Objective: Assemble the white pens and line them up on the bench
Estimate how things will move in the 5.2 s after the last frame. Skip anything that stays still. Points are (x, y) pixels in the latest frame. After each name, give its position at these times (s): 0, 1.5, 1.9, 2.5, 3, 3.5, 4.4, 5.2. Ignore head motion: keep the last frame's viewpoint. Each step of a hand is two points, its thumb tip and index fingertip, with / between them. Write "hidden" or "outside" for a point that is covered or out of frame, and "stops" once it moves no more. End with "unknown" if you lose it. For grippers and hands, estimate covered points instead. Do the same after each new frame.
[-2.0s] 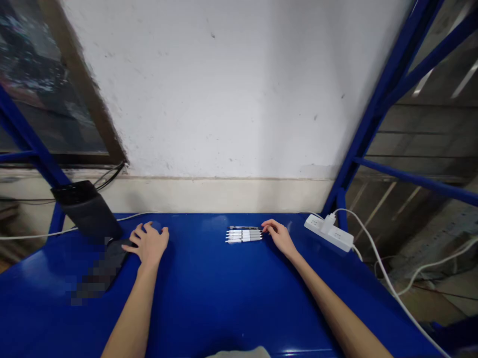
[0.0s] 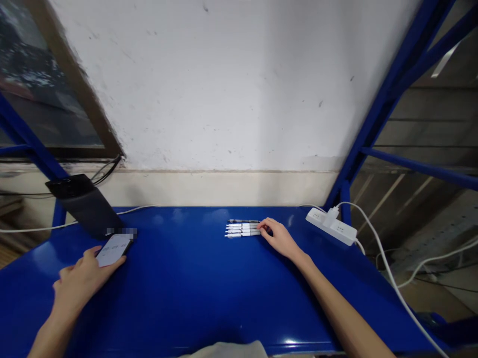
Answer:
white pen with gray grip: (243, 236) (246, 239) (243, 233) (243, 233) (243, 233) (243, 233) (241, 232) (242, 224)
right hand: (261, 228)/(258, 231) (256, 236)/(254, 238) (254, 230)/(251, 236) (251, 231)/(251, 238) (249, 234)/(248, 235) (248, 232)/(246, 233) (249, 232)/(247, 232) (255, 220)/(254, 221)

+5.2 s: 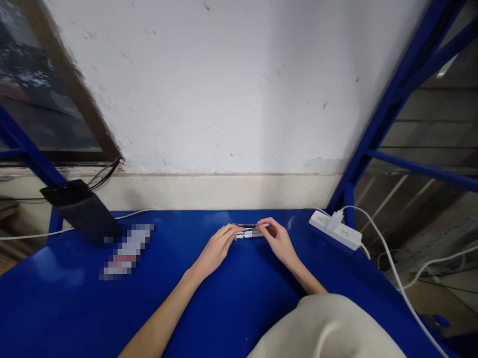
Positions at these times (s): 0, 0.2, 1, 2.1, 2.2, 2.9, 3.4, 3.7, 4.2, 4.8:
white pen with gray grip: (245, 230) (242, 229) (237, 229) (235, 232) (236, 231) (234, 230) (233, 228) stops
gray pen grip section: (262, 226) (270, 224) (272, 229) stops
left hand: (236, 236)/(248, 231) (234, 234)/(245, 230) (233, 232)/(240, 227) (233, 234)/(241, 228) (233, 234)/(240, 228) (233, 231)/(238, 228) (231, 230)/(236, 225) stops
right hand: (259, 226)/(258, 226) (264, 222)/(263, 223) (271, 220)/(270, 230) (271, 220)/(270, 227) (273, 218)/(271, 229) (267, 223)/(267, 226) (268, 223)/(267, 224) (271, 219)/(271, 230) (271, 220)/(270, 232) (270, 222)/(270, 222)

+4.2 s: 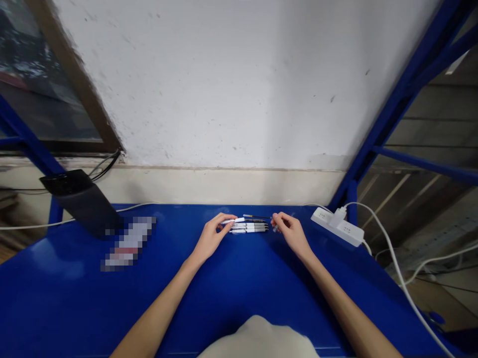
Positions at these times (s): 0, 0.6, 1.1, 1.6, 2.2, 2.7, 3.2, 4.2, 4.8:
white pen with gray grip: (235, 221) (235, 220) (236, 222) (241, 227) (238, 225) (240, 226) (247, 231) stops
left hand: (233, 222)/(238, 220) (233, 221)/(237, 219) (234, 223)/(239, 220) (239, 229)/(244, 225) (236, 226)/(241, 223) (238, 228)/(243, 224) (243, 232)/(248, 229) (243, 232)/(244, 228) (243, 233)/(240, 220)
right hand: (274, 214)/(273, 226) (273, 216)/(272, 217) (274, 214)/(273, 221) (262, 225)/(260, 225) (272, 217)/(269, 215) (265, 222)/(263, 221) (262, 223)/(258, 226) (261, 225)/(258, 225) (260, 226)/(255, 228)

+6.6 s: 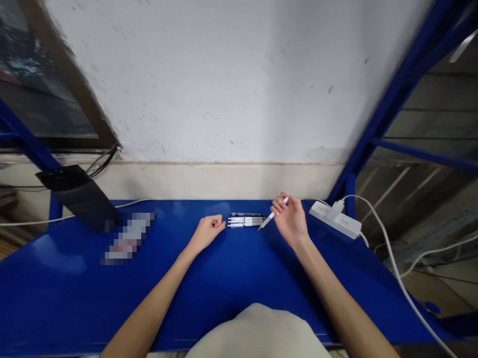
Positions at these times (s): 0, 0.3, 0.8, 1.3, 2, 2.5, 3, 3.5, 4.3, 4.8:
white pen with gray grip: (274, 213) (276, 212) (275, 213) (274, 214) (275, 213) (274, 213) (255, 213) (245, 212) (244, 212) (244, 230)
left hand: (225, 224)/(213, 228) (226, 226)/(216, 229) (226, 226)/(216, 230) (226, 226)/(217, 230) (226, 227)/(217, 230) (227, 227)/(217, 230) (238, 224)/(237, 218) (233, 216)/(231, 215) (232, 216)/(230, 213) (233, 234)/(236, 232)
right hand: (287, 194)/(286, 198) (289, 194)/(288, 197) (291, 194)/(290, 197) (289, 194)/(289, 196) (289, 194)/(289, 196) (289, 194)/(289, 195) (255, 214)/(253, 208) (263, 206)/(259, 215) (264, 206)/(260, 211) (260, 231)/(260, 232)

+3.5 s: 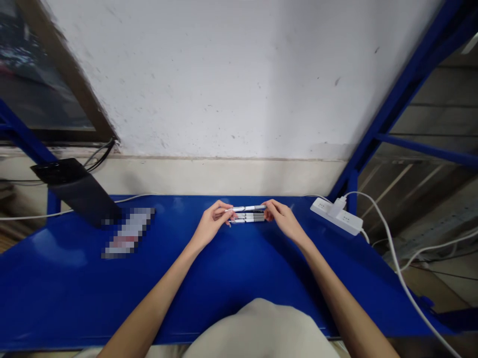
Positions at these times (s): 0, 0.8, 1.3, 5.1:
white pen with gray grip: (247, 208) (246, 207) (246, 226) (249, 253)
left hand: (234, 212)/(232, 211) (233, 212)/(232, 209) (235, 230)/(237, 228) (234, 212)/(234, 211)
right hand: (265, 202)/(260, 211) (266, 202)/(262, 206) (261, 227)/(261, 227) (278, 207)/(271, 201)

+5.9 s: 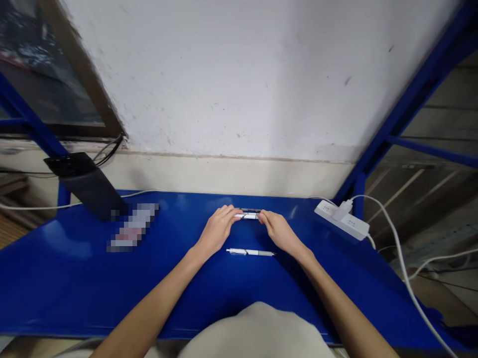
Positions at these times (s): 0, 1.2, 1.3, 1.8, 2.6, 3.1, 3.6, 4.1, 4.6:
white pen with gray grip: (249, 216) (248, 216) (248, 216) (248, 216) (242, 212) (240, 212) (241, 214) (232, 207) (237, 211)
gray pen grip section: hidden (263, 215) (262, 216) (262, 215) (272, 207) (277, 205) (264, 217) (278, 208) (275, 207)
thin pen refill: hidden hidden hidden hidden (258, 209) (259, 210) (258, 211) (266, 200) (263, 202)
left hand: (238, 215)/(244, 216) (237, 217)/(244, 216) (237, 217)/(245, 216) (238, 216)/(247, 214) (239, 213)/(245, 211) (237, 213)/(243, 211) (239, 214)/(244, 212) (231, 208)/(235, 207) (236, 212)/(240, 210)
right hand: (260, 213)/(263, 226) (257, 216)/(254, 214) (257, 216)/(254, 216) (256, 217)/(254, 214) (269, 206)/(267, 205) (277, 204)/(274, 203) (265, 209)/(262, 218) (281, 200)/(278, 209) (278, 202)/(276, 207)

